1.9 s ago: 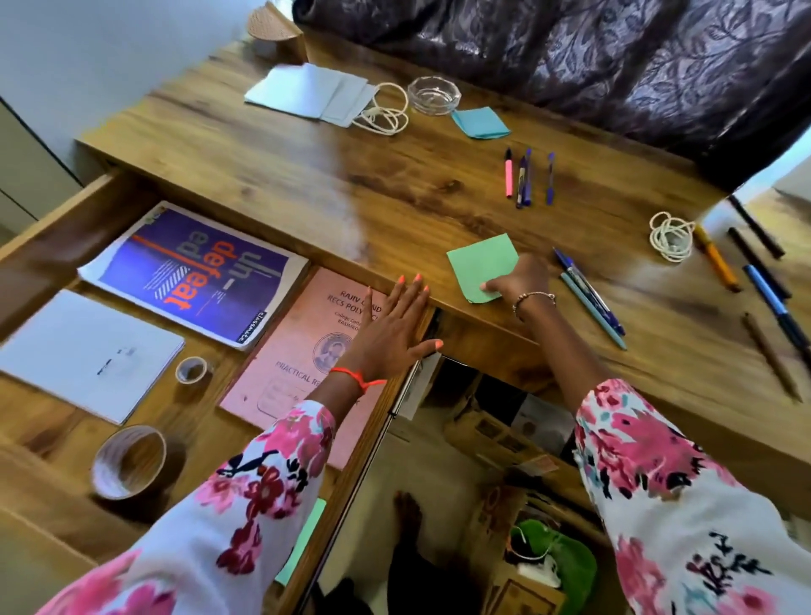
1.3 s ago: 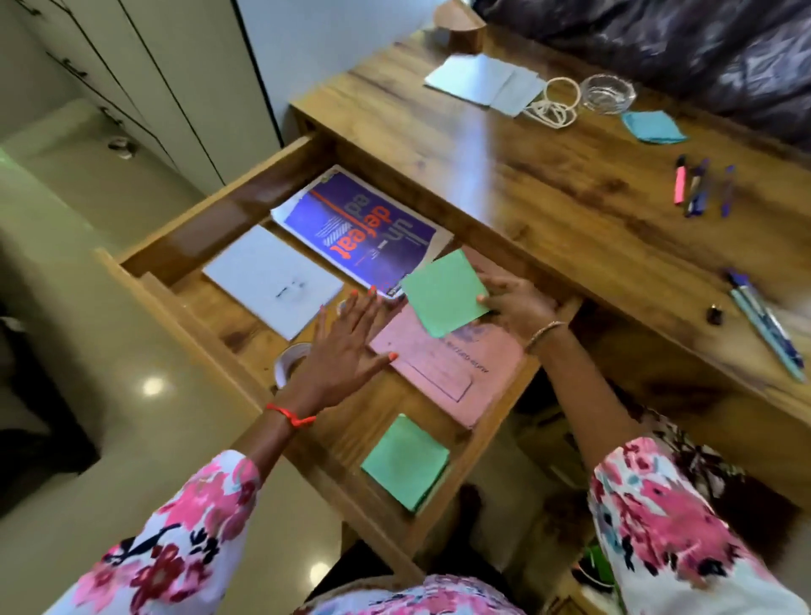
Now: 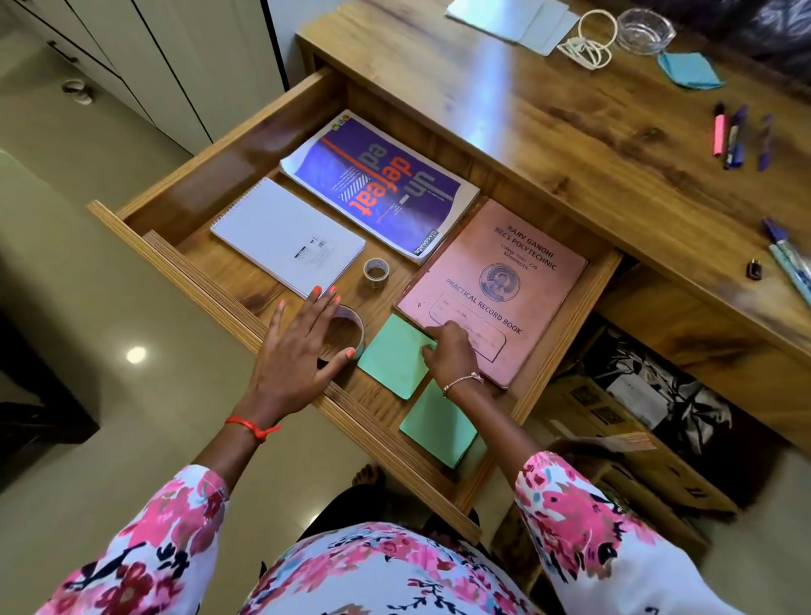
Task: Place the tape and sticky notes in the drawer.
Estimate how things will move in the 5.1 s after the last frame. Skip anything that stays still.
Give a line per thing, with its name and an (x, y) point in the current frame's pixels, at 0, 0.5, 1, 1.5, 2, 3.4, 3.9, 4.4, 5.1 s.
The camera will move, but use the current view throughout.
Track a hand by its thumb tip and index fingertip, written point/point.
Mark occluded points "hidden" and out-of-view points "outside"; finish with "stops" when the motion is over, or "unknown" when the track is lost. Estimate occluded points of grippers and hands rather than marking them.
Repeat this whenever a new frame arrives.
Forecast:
small black clip: (754, 269) (754, 269) (754, 269) (754, 269) (754, 269) (690, 285) (508, 301) (388, 303) (276, 288)
left hand: (350, 344)/(335, 293) (351, 345)/(337, 294) (368, 352)/(348, 288) (600, 307)/(592, 232) (809, 294)/(810, 230) (640, 328)/(590, 268) (418, 325)/(395, 271) (265, 290)/(269, 239) (242, 247)/(251, 212)
right hand: (430, 345)/(426, 330) (424, 345)/(430, 337) (462, 322)/(465, 321) (702, 290)/(696, 294) outside (680, 283)/(678, 291) (501, 298)/(502, 306) (385, 306)/(391, 299) (278, 296)/(290, 297)

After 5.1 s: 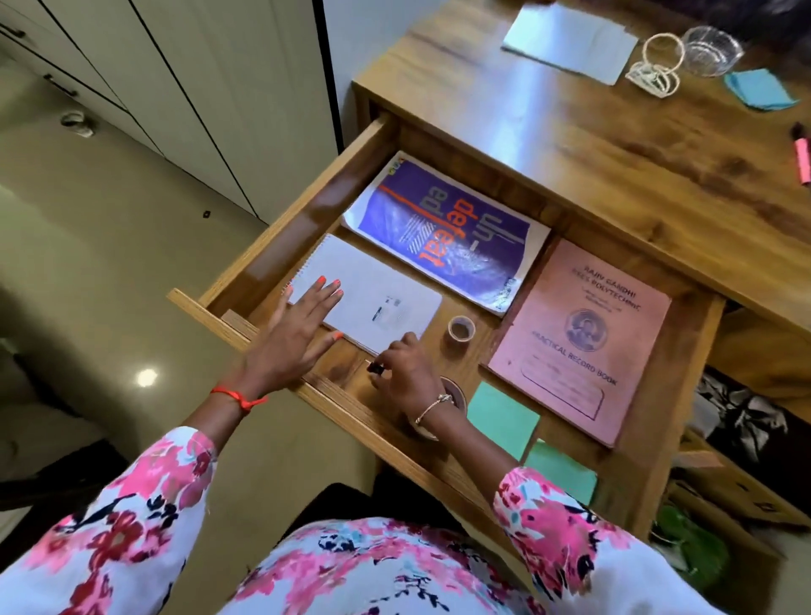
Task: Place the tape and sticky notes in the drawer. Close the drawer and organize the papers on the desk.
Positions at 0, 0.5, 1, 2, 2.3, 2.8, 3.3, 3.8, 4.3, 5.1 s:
small black clip: (375, 368) (344, 356) (337, 359) hidden hidden hidden hidden hidden hidden hidden
wooden drawer with books: (450, 340) (450, 340) (450, 340) (476, 286) (489, 263) (504, 232) (514, 215) (502, 204) (506, 196) hidden
left hand: (340, 330)/(338, 286) (342, 324)/(344, 298) (349, 358)/(366, 318) (398, 328)/(425, 280) (435, 279)/(460, 231) (480, 215)/(502, 155) (507, 166)/(505, 151) (469, 210)/(485, 171) (468, 211)/(498, 157) (523, 19)/(527, 16)
right hand: (371, 371)/(380, 368) (345, 394)/(358, 387) (408, 358)/(420, 356) (455, 316)/(475, 303) (488, 264)/(517, 241) (486, 214)/(549, 175) (508, 235)/(545, 192) (517, 227)/(545, 194) (521, 219)/(545, 189) (587, 54)/(585, 70)

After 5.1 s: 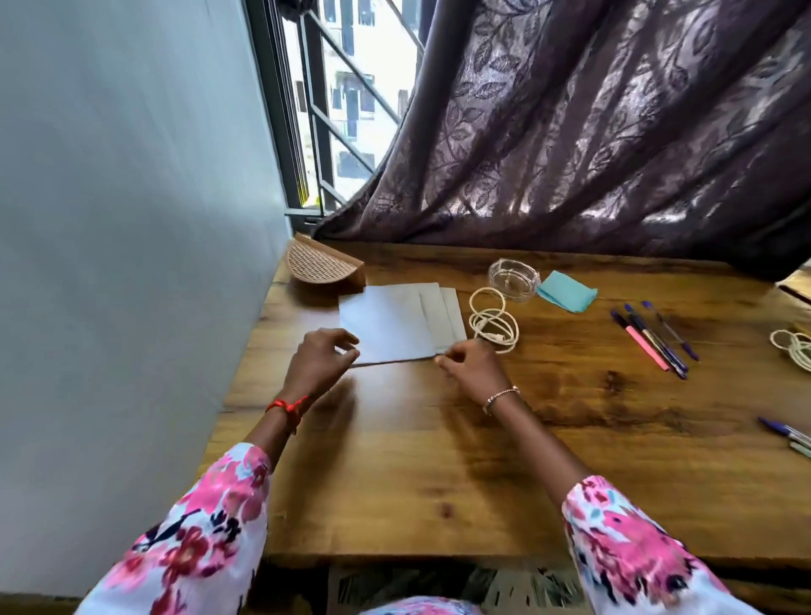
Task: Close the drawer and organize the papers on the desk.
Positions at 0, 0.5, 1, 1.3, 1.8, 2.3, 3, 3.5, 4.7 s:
brown semicircular napkin holder: (324, 265) (324, 265) (314, 257) (324, 249) (309, 267) stops
left hand: (356, 351)/(358, 343) (319, 303)/(301, 282) (300, 292)/(283, 273) (296, 289)/(280, 271) (292, 294)/(264, 269) (300, 302)/(274, 271) (349, 301)/(350, 281) (356, 282)/(358, 279) (367, 287)/(371, 284)
right hand: (439, 359)/(443, 369) (378, 293)/(377, 278) (353, 276)/(344, 266) (358, 251)/(350, 253) (339, 250)/(326, 249) (356, 253)/(347, 248) (419, 336)/(429, 327) (434, 322)/(433, 324) (425, 331)/(435, 324)

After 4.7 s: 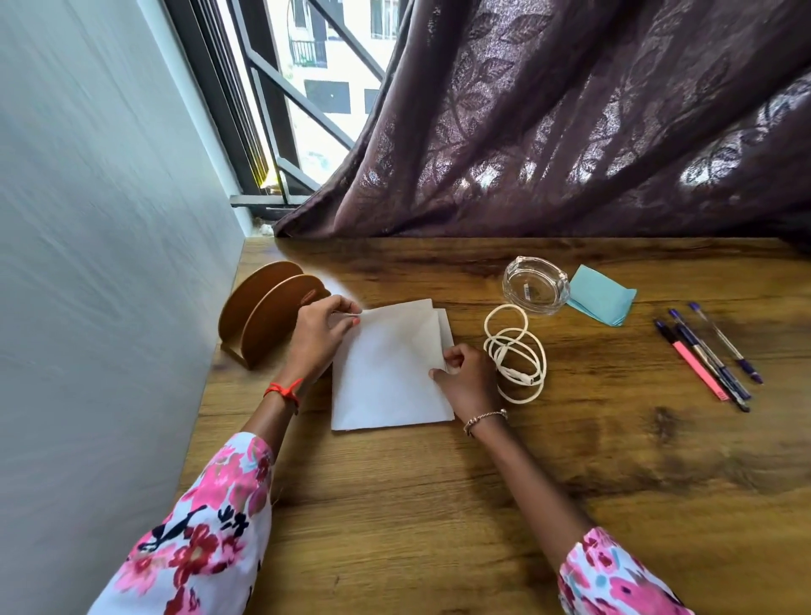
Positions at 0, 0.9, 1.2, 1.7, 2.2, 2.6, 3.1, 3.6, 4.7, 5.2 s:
stack of white paper napkins: (392, 365) (398, 356) (405, 367) (404, 367) (395, 349) (401, 345) (404, 350) (400, 334) (400, 332) (326, 277)
left hand: (353, 316)/(358, 312) (361, 321)/(345, 295) (358, 342)/(333, 327) (380, 344)/(377, 348) (371, 335)/(348, 294) (352, 315)/(341, 287) (368, 304)/(372, 297) (350, 294)/(353, 285) (352, 305)/(365, 312) (282, 313)/(276, 288)
right hand: (431, 369)/(442, 356) (436, 340)/(435, 346) (441, 354)/(457, 354) (431, 361)/(450, 352) (422, 340)/(445, 324) (435, 325)/(436, 314) (424, 317)/(432, 314) (438, 307)/(438, 310) (414, 340)/(406, 317) (348, 277)/(338, 251)

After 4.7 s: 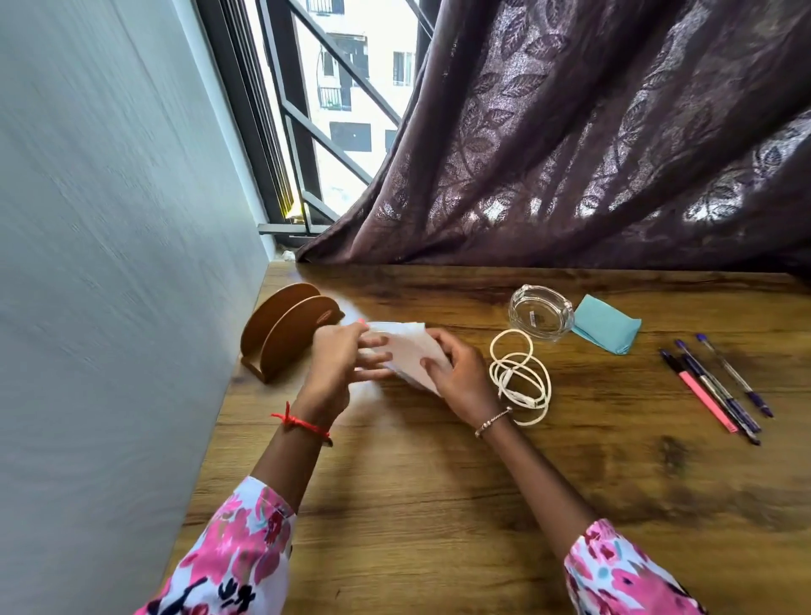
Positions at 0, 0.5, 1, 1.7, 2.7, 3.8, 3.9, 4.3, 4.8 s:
stack of white paper napkins: (408, 351) (344, 297) (282, 277) (285, 305) (301, 302) stops
clear glass ashtray: (541, 312) (541, 312) (541, 312) (541, 312) (541, 305) (495, 296) (451, 314) (338, 405) (334, 419)
left hand: (365, 325)/(376, 331) (300, 328)/(296, 305) (236, 320)/(231, 305) (260, 362)/(253, 337) (430, 342)/(420, 300) (429, 408)/(408, 360) (405, 426)/(374, 385) (329, 494)/(267, 442) (328, 494)/(261, 434)
right hand: (421, 360)/(414, 337) (362, 297)/(354, 274) (322, 259)/(306, 254) (334, 297)/(314, 288) (516, 297)/(511, 287) (500, 322)/(497, 312) (463, 350)/(454, 343) (361, 464)/(359, 462) (357, 463)/(349, 469)

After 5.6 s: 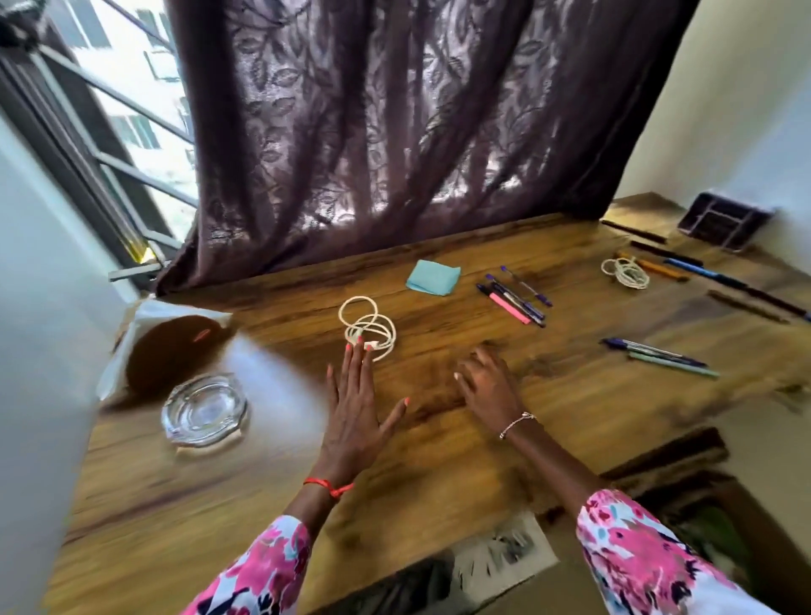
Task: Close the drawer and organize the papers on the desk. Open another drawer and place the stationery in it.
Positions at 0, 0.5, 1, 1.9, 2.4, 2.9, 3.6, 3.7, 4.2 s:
empty wooden drawer: (672, 440) (672, 440) (672, 440) (668, 442) (665, 443) (772, 467) (807, 490) (809, 497) outside
left hand: (409, 394)/(367, 342) (591, 393)/(527, 346) (650, 375)/(640, 365) unknown
right hand: (459, 369)/(459, 361) (644, 369)/(630, 357) (716, 356)/(706, 354) unknown

